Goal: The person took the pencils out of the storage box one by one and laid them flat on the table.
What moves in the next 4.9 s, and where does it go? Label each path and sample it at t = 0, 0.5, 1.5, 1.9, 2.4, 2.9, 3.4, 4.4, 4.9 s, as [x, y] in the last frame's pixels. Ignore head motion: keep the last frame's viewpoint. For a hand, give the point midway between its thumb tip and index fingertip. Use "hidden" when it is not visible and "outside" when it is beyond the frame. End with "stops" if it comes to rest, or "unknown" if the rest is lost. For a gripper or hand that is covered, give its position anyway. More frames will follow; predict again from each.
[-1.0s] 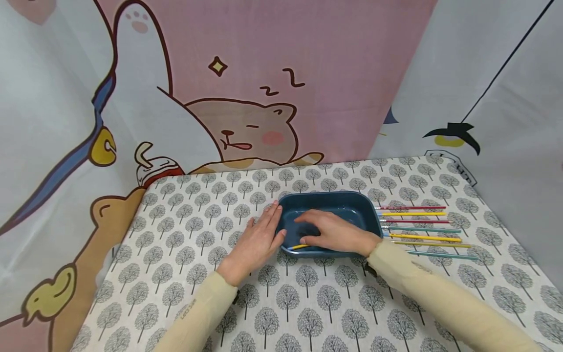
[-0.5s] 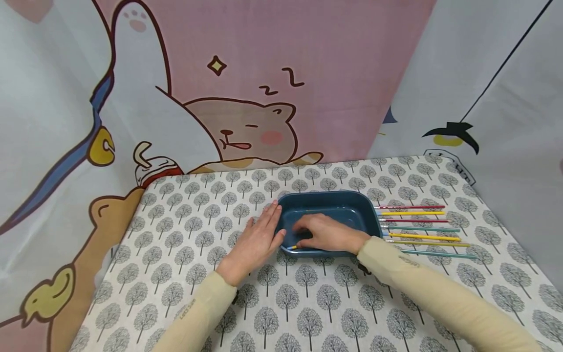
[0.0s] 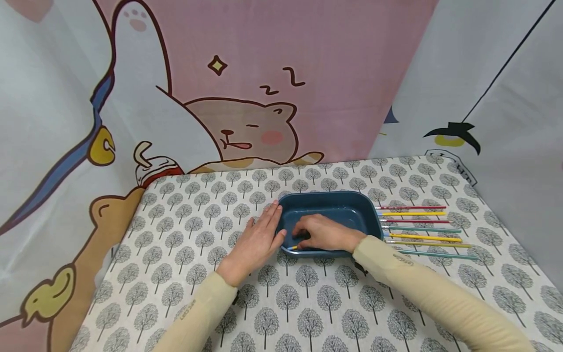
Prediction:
yellow pencil with light blue tip: [304, 245] [304, 241] [307, 237] [310, 234] [315, 229] [328, 227] [348, 224] [385, 226] [405, 231]
right hand: [301, 243] [305, 243] [306, 240] [308, 235] [314, 231] [322, 229] [343, 227] [380, 227] [400, 231]

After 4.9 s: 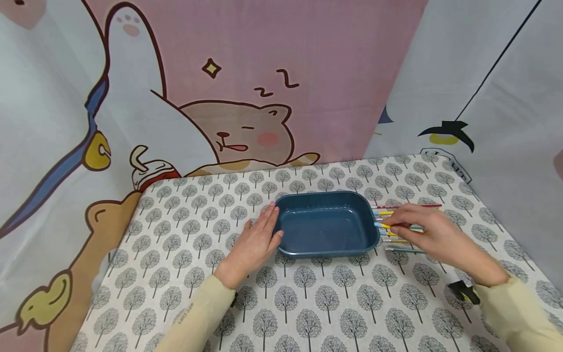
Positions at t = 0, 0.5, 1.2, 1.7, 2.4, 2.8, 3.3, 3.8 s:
yellow pencil with light blue tip: [401, 230] [413, 233] [417, 241] [415, 251] [412, 255] stops
right hand: [396, 229] [409, 233] [418, 245] [414, 253] [408, 257] stops

